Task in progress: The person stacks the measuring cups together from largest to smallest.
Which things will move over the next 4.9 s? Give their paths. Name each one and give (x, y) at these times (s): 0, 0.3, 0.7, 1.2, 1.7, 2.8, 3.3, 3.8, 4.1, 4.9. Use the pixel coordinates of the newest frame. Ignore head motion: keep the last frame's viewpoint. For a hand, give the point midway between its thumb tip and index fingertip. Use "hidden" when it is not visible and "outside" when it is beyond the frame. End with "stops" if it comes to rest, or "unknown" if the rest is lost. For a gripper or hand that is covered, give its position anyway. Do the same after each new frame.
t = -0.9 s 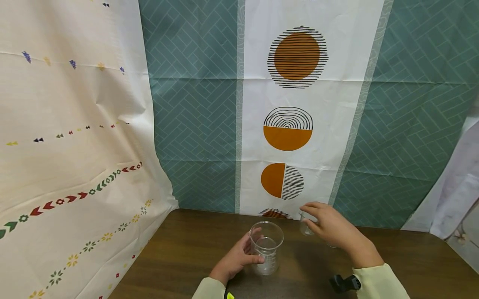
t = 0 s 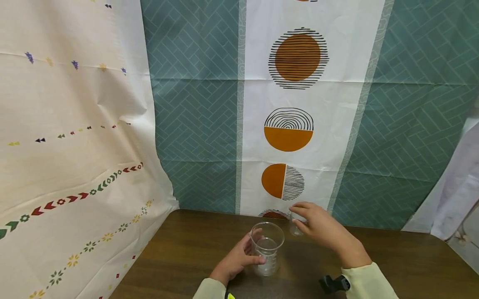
medium clear glass beaker: (298, 223) (293, 223) (286, 224) (280, 226) (275, 227) (269, 233) (267, 237) (267, 241) (266, 243) (266, 246)
right hand: (290, 216) (285, 216) (277, 217) (271, 218) (266, 220) (261, 229) (258, 235) (258, 236) stops

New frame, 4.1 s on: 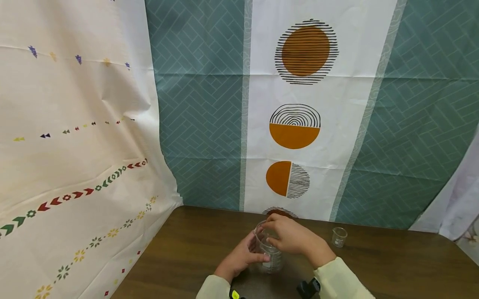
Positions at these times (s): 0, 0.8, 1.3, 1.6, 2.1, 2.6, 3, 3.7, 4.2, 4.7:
medium clear glass beaker: (271, 242) (271, 245) (271, 247) (270, 249) (271, 250) (271, 251) stops

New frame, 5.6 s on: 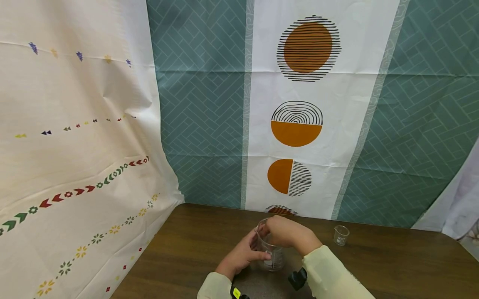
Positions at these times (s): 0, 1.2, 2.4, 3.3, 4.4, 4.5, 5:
right hand: (263, 242) (264, 243) (266, 237) (270, 229) (280, 225) stops

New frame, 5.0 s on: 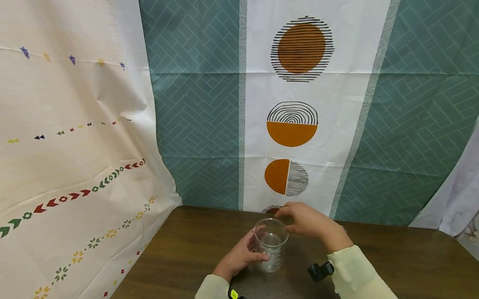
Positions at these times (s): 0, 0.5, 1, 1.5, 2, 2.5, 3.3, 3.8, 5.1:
right hand: (279, 224) (279, 224) (282, 223) (285, 223) (288, 222) (291, 223) (296, 222) (300, 223) (306, 225)

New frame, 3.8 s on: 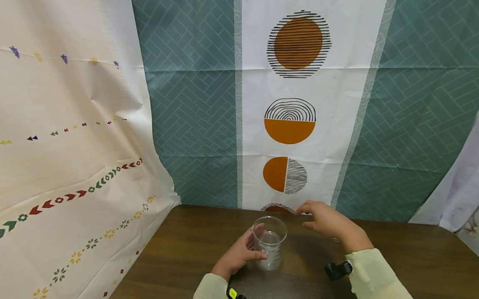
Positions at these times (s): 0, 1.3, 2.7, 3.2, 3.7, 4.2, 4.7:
right hand: (298, 221) (304, 223) (311, 225) (312, 226) (313, 229) stops

